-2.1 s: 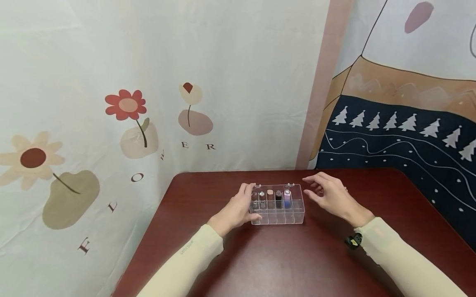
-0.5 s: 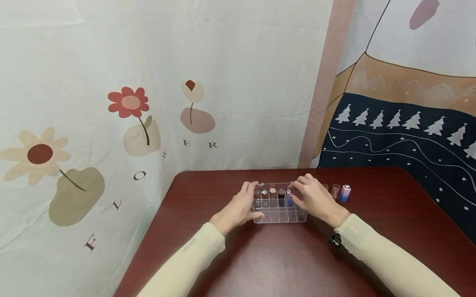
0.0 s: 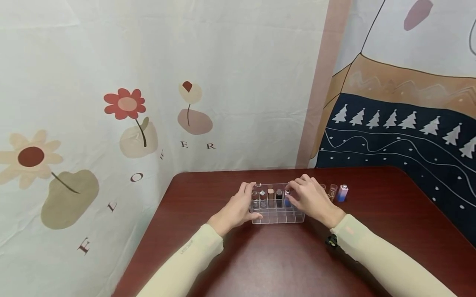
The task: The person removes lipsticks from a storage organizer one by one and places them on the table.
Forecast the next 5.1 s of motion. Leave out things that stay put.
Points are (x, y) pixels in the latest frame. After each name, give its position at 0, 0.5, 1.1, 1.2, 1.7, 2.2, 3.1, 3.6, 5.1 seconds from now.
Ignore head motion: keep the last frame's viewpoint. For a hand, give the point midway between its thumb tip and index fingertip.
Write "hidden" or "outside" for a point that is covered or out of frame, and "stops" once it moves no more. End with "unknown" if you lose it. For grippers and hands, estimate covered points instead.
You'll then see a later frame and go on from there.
pink and blue gradient lipstick: (287, 200) (287, 199) (288, 199) (288, 198) (290, 193) (293, 187) (309, 177) (322, 174) (349, 171)
right hand: (281, 194) (281, 194) (283, 195) (283, 195) (285, 188) (292, 183) (310, 177) (321, 173) (347, 168)

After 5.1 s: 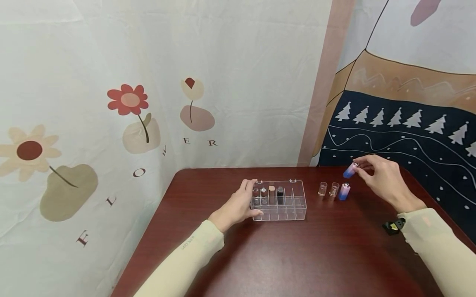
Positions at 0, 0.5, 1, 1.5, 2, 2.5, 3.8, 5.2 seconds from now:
pink and blue gradient lipstick: (351, 170) (353, 173) (355, 178) (355, 185) (355, 191) stops
right hand: (349, 166) (352, 169) (352, 174) (352, 181) (351, 186) (350, 186) (336, 181) (280, 188)

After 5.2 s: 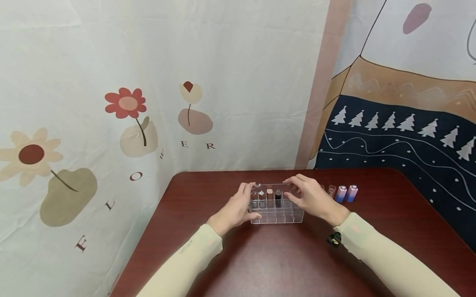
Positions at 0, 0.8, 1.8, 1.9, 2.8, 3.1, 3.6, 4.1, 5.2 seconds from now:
black lipstick: (278, 198) (278, 198) (277, 199) (277, 198) (280, 192) (286, 189) (297, 186) (306, 185) (321, 196)
right hand: (278, 191) (272, 194) (270, 195) (270, 195) (274, 187) (280, 183) (294, 180) (304, 179) (318, 190)

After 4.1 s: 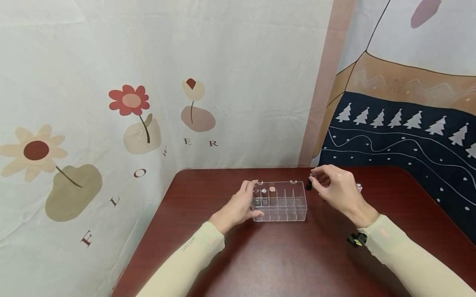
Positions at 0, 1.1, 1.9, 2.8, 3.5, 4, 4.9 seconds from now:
black lipstick: (309, 183) (324, 194) (324, 203) (324, 203) hidden hidden (325, 201)
right hand: (307, 177) (321, 188) (319, 197) (320, 196) (306, 191) (282, 193) (265, 193)

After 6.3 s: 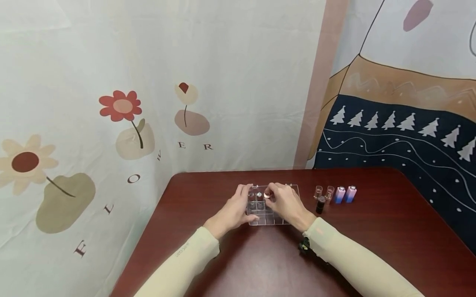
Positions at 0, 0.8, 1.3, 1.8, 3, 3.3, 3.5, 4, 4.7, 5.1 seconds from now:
brown lipstick with rose-gold top: (268, 198) (266, 193) (268, 191) (275, 188) (314, 181) (321, 182) (325, 183) (333, 189) (333, 199) (332, 203)
right hand: (260, 197) (259, 193) (261, 190) (269, 187) (310, 177) (318, 176) (322, 176) (329, 182) (329, 194) (328, 198)

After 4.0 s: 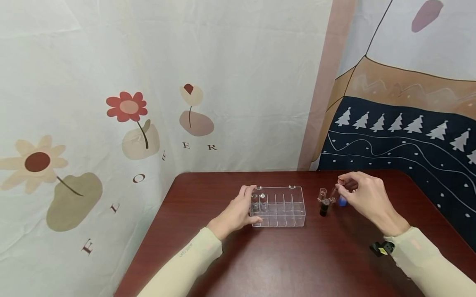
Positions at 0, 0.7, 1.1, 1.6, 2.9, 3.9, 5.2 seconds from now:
brown lipstick with rose-gold top: (337, 191) (337, 202) (336, 205) stops
right hand: (333, 184) (333, 197) (332, 200) (332, 202) (331, 197) (299, 192) (259, 197)

